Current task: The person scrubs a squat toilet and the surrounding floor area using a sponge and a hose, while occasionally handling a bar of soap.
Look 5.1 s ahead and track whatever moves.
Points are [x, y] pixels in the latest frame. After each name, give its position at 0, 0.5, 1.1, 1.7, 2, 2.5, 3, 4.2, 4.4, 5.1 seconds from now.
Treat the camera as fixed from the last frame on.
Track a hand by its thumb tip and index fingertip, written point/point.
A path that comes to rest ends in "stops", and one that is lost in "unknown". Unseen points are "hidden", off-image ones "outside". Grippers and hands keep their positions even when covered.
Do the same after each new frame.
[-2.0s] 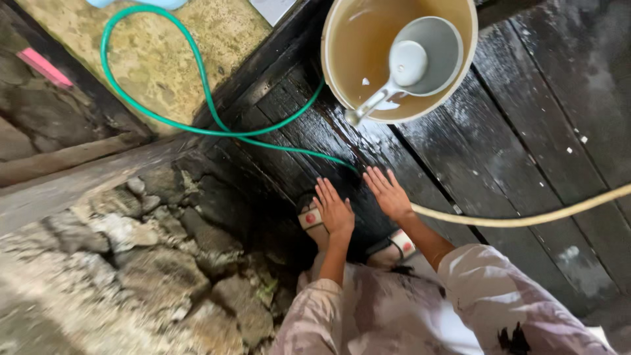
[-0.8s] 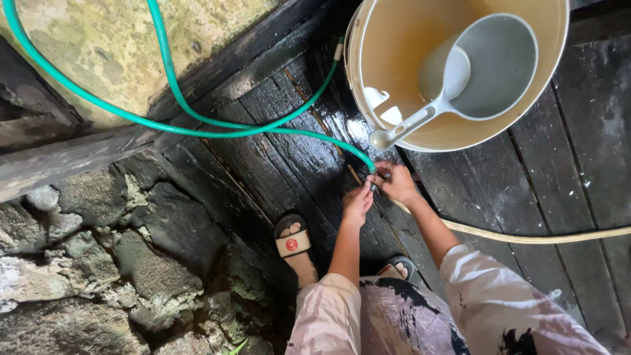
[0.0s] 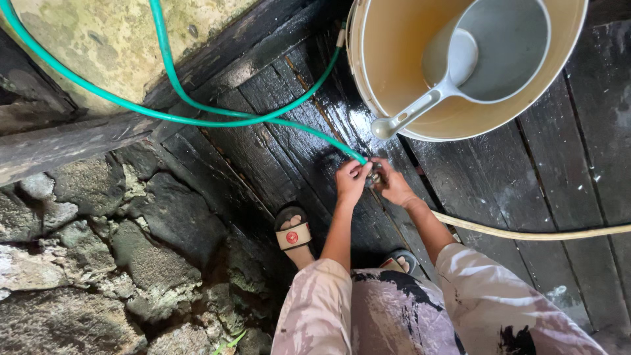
green garden hose: [197, 122] [205, 115] [193, 113] [185, 136] [157, 146] outside outside hidden hidden hidden
left hand: [370, 166]/[366, 159] [360, 173]/[358, 174] [351, 177]/[353, 179] [290, 120]/[281, 115] [287, 125]/[281, 118] outside unknown
right hand: [376, 187]/[372, 159] [377, 190]/[376, 165] [364, 192]/[361, 171] [363, 189]/[362, 169] [349, 201]/[346, 184] [403, 296]/[389, 249] unknown

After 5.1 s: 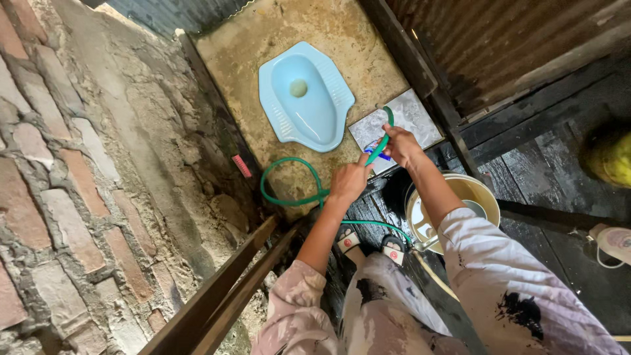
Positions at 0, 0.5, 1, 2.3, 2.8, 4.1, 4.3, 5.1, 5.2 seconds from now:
green garden hose: [314, 198] [303, 120] [303, 19] outside outside [201, 72] stops
pink scrub brush: [242, 166] [242, 166] [242, 166] hidden hidden [226, 133] [226, 118] [313, 13] [321, 14]
left hand: [372, 166]/[365, 158] [341, 126]/[339, 124] [330, 46]/[329, 50] outside [297, 23]/[296, 10] [239, 145]/[241, 152] [239, 137]/[240, 140] [309, 35]/[309, 24] [313, 38]/[316, 31]
right hand: [387, 125]/[383, 130] [403, 114]/[389, 115] [392, 94]/[381, 94] [356, 13]/[351, 16] [327, 31]/[328, 21] [234, 138]/[229, 136] [238, 126]/[232, 123] [328, 29]/[328, 18] [336, 29]/[334, 17]

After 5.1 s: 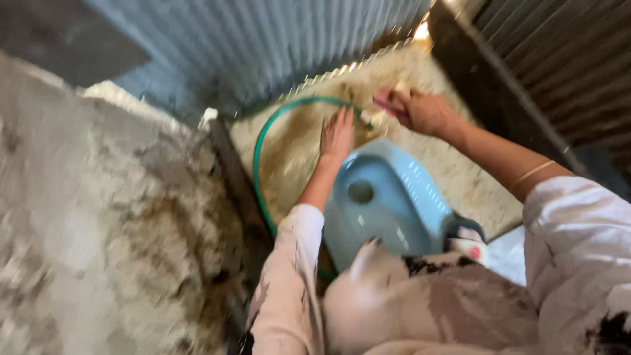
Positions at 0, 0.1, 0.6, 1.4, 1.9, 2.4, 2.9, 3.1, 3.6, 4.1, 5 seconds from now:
green garden hose: [262, 135] [262, 135] [264, 110] [303, 96] [314, 90] [318, 82] [325, 84] [321, 77] [274, 99] [251, 114] [214, 122]
pink scrub brush: [388, 103] [404, 102] [394, 104] [381, 71] [395, 29] [377, 36] [384, 29] [393, 29] [369, 47] [320, 73] [291, 80]
left hand: [349, 128]/[348, 110] [350, 127]/[352, 115] [340, 101]/[341, 92] [368, 55]/[365, 52] [374, 41]/[368, 46] [373, 38]/[372, 31] [377, 33]/[374, 33] [370, 30]/[368, 28] [327, 61]/[323, 55] [303, 79]/[297, 75] [253, 84]/[247, 82]
right hand: [398, 118]/[394, 97] [414, 115]/[406, 93] [397, 113]/[396, 94] [383, 83]/[378, 72] [392, 46]/[388, 30] [379, 55]/[376, 42] [382, 47]/[387, 36] [389, 43]/[390, 32] [365, 58]/[366, 51] [325, 77]/[325, 68] [294, 93]/[294, 90]

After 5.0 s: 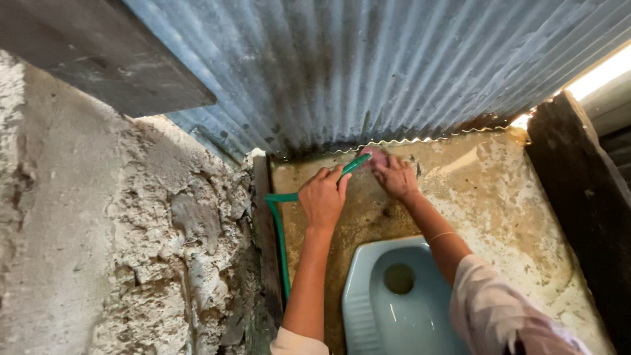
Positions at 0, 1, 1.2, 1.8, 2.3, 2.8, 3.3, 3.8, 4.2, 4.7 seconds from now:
green garden hose: [283, 198] [234, 236] [233, 236] [236, 230] [234, 236] [271, 219] [315, 211] [356, 206] [371, 202] [406, 203]
pink scrub brush: [376, 157] [298, 176] [307, 210] [325, 186] [307, 182] [342, 177] [384, 179] [429, 182] [446, 179] [470, 174]
left hand: [349, 176]/[341, 170] [270, 186]/[267, 193] [272, 189]/[268, 194] [291, 190]/[284, 188] [283, 188]/[279, 188] [344, 200]/[341, 196] [400, 200]/[396, 196] [444, 196]/[436, 192] [456, 183]/[444, 184] [504, 187]/[492, 184]
right hand: [374, 172]/[376, 168] [304, 194]/[297, 182] [306, 216]/[296, 210] [328, 194]/[320, 177] [299, 194]/[298, 188] [351, 195]/[354, 191] [381, 215]/[384, 205] [439, 196]/[439, 197] [416, 198]/[416, 197] [466, 185]/[472, 175]

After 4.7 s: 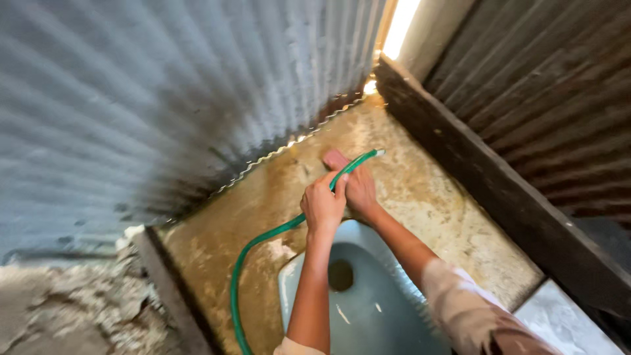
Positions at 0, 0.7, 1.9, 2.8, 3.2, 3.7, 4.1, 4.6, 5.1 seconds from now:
green garden hose: [274, 232] [319, 221] [244, 252] [132, 337] outside outside outside outside outside
pink scrub brush: [336, 161] [417, 155] [371, 174] [266, 246] [264, 226] [246, 290] [244, 250] [242, 204] [267, 219]
left hand: [343, 171]/[337, 171] [388, 177]/[379, 175] [307, 227]/[302, 218] [178, 272]/[177, 260] [140, 303]/[146, 301] [133, 320]/[145, 319] [129, 307]/[142, 305] [151, 288]/[161, 290] [185, 262]/[191, 269]
right hand: [338, 172]/[338, 160] [407, 173]/[412, 155] [363, 195]/[361, 178] [278, 256]/[271, 245] [267, 240]/[261, 230] [250, 297]/[238, 295] [239, 284]/[227, 270] [247, 222]/[238, 205] [278, 234]/[268, 222]

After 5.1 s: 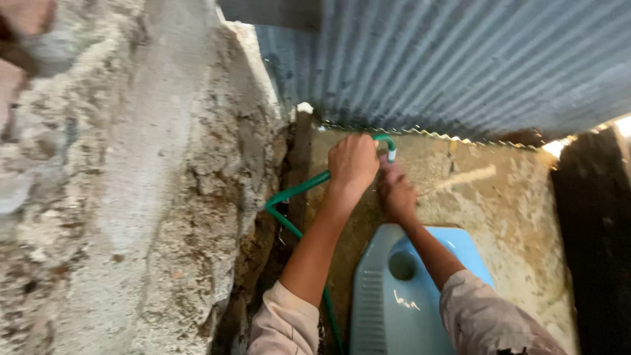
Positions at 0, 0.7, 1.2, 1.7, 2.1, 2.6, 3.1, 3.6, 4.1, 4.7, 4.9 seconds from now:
green garden hose: [296, 190] [333, 187] [373, 203] [377, 193] [379, 173] [395, 172] [416, 188] [432, 204] [438, 208] stops
pink scrub brush: [389, 170] [458, 195] [439, 204] [445, 191] [502, 162] [494, 166] [494, 214] [524, 240] [503, 237] [546, 245] [517, 237]
left hand: [377, 143]/[369, 151] [427, 171]/[415, 172] [472, 198]/[456, 195] [462, 179]/[449, 174] [458, 147]/[446, 146] [476, 154]/[465, 151] [510, 186]/[498, 184] [524, 214]/[510, 208] [530, 219]/[514, 215] [534, 219]/[521, 212] [532, 219]/[520, 214]
right hand: [385, 187]/[388, 171] [446, 206]/[451, 194] [436, 223]/[437, 209] [440, 206]/[448, 196] [492, 157]/[502, 150] [477, 173]/[480, 160] [483, 229]/[493, 215] [507, 250]/[520, 239] [490, 250]/[497, 244] [527, 247]/[536, 234] [506, 242]/[517, 232]

